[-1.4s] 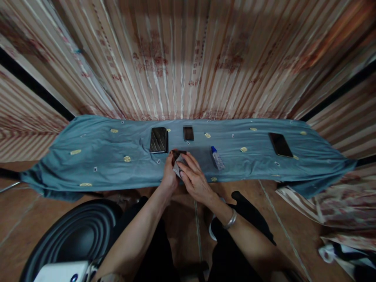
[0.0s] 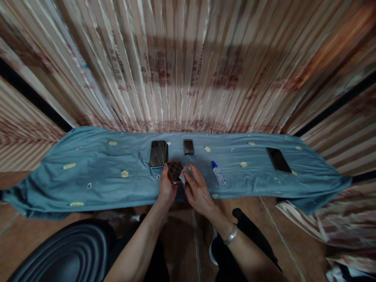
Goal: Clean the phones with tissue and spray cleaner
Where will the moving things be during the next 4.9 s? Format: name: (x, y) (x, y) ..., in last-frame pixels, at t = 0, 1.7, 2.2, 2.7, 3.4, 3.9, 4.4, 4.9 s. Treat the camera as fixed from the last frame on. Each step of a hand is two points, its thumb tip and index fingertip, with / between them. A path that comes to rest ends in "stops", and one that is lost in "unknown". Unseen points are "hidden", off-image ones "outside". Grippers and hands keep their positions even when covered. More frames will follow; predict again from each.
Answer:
checkered flip phone with rose-gold trim: (175, 172) (179, 171) (180, 171) (182, 171) (184, 171) (188, 185) (187, 180) (183, 179)
white tissue: (184, 175) (181, 181) (182, 180) (182, 178) (181, 176) (187, 173) (194, 171) (189, 174)
right hand: (188, 186)/(182, 171) (186, 188)/(176, 174) (185, 187)/(178, 175) (183, 188)/(180, 171) (183, 188)/(181, 169) (190, 178)/(185, 167) (195, 173)/(189, 167) (192, 177)/(185, 173)

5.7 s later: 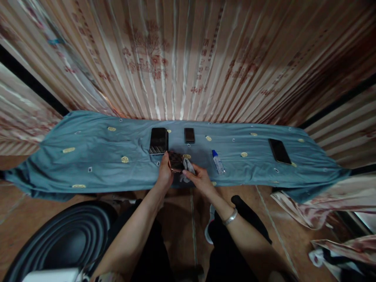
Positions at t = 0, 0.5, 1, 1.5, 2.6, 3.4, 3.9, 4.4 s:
checkered flip phone with rose-gold trim: (176, 161) (178, 161) (178, 161) (176, 160) (192, 176) (193, 177) (190, 174) (195, 175)
white tissue: (187, 168) (188, 171) (186, 172) (187, 174) (194, 164) (199, 165) (194, 166) (192, 167)
left hand: (168, 150)/(174, 155) (170, 150)/(171, 155) (178, 153)/(171, 151) (179, 154)/(170, 150) (199, 178)/(188, 156) (199, 178)/(189, 157) (195, 170)/(187, 159) (198, 169)/(197, 171)
right hand: (183, 170)/(182, 170) (187, 170)/(185, 173) (185, 170)/(185, 171) (186, 172)/(187, 168) (199, 168)/(187, 162) (202, 166)/(192, 164) (200, 171)/(190, 160) (199, 170)/(189, 161)

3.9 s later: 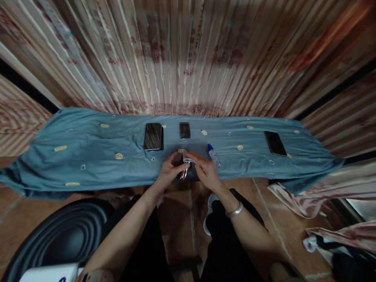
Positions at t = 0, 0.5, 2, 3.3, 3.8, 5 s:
checkered flip phone with rose-gold trim: (184, 168) (190, 170) (193, 171) (179, 160) (173, 156) (181, 156)
white tissue: (188, 161) (186, 162) (190, 163) (195, 162) (186, 162) (191, 170)
left hand: (189, 164)/(182, 154) (192, 163)/(192, 165) (187, 159)/(192, 161) (169, 151)/(180, 155) (162, 150)/(176, 150) (173, 149)/(175, 146)
right hand: (194, 165)/(183, 154) (193, 165)/(182, 155) (198, 168)/(186, 165) (203, 164)/(192, 156) (194, 170)/(182, 160) (192, 161)/(191, 156)

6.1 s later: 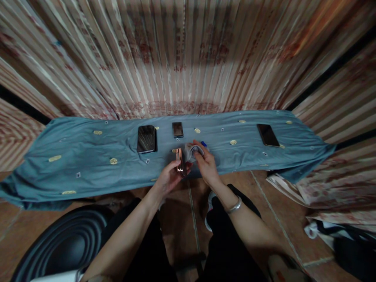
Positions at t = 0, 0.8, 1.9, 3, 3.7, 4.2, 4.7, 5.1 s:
checkered flip phone with rose-gold trim: (180, 161) (183, 166) (170, 158) (165, 152) (172, 156) (171, 155) (181, 160) (183, 161)
white tissue: (192, 153) (185, 159) (173, 158) (169, 153) (177, 152) (176, 155) (183, 153) (184, 151)
left hand: (182, 160)/(184, 160) (185, 167)/(186, 159) (173, 160)/(176, 159) (168, 152)/(172, 151) (175, 156)/(178, 152) (173, 155)/(177, 154) (185, 164)/(183, 153) (187, 169)/(183, 153)
right hand: (194, 150)/(190, 140) (185, 159)/(177, 150) (175, 169)/(169, 152) (174, 161)/(166, 151) (179, 155)/(173, 146) (178, 162)/(171, 152) (185, 153)/(178, 147) (188, 151)/(179, 149)

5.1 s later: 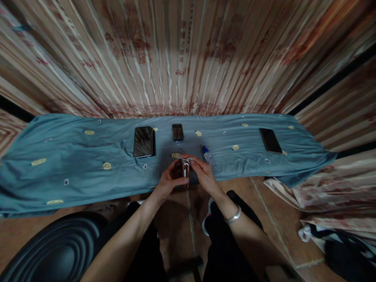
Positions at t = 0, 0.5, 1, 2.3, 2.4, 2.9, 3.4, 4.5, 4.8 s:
checkered flip phone with rose-gold trim: (184, 169) (184, 172) (187, 170) (178, 159) (178, 159) (186, 163) (189, 164) (180, 159) (182, 158)
white tissue: (186, 160) (188, 165) (189, 159) (185, 160) (185, 160) (192, 157) (190, 153) (180, 176) (177, 177)
left hand: (189, 179)/(184, 160) (191, 181)/(187, 162) (193, 179)/(186, 158) (187, 166)/(181, 153) (187, 166)/(181, 153) (192, 168)/(184, 153) (195, 174)/(188, 151) unknown
right hand: (190, 160)/(180, 157) (193, 164)/(183, 166) (193, 159)/(184, 156) (188, 170)/(182, 154) (188, 171)/(182, 155) (193, 162)/(186, 149) (196, 157)/(187, 148) (185, 166)/(178, 166) (193, 158)/(182, 162)

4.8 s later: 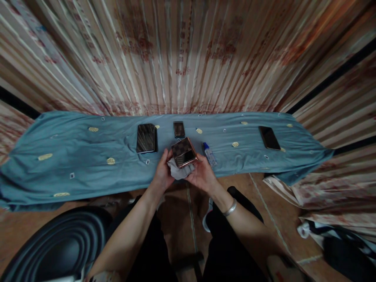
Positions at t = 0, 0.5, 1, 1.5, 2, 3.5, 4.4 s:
checkered flip phone with rose-gold trim: (184, 153) (179, 152) (176, 152) (173, 151) (170, 153) (177, 158) (196, 168)
white tissue: (179, 170) (181, 170) (185, 172) (187, 165) (185, 166) (184, 160) hidden
left hand: (170, 147)/(180, 148) (170, 146)/(178, 147) (167, 146)/(180, 144) (165, 145)/(168, 144) (170, 148)/(165, 146) (170, 152)/(181, 151) (191, 166)/(188, 156)
right hand: (194, 153)/(184, 156) (188, 156)/(183, 157) (185, 157)/(183, 159) (190, 155)/(188, 158) (191, 157)/(189, 158) (181, 167)/(182, 151) (206, 145)/(200, 146)

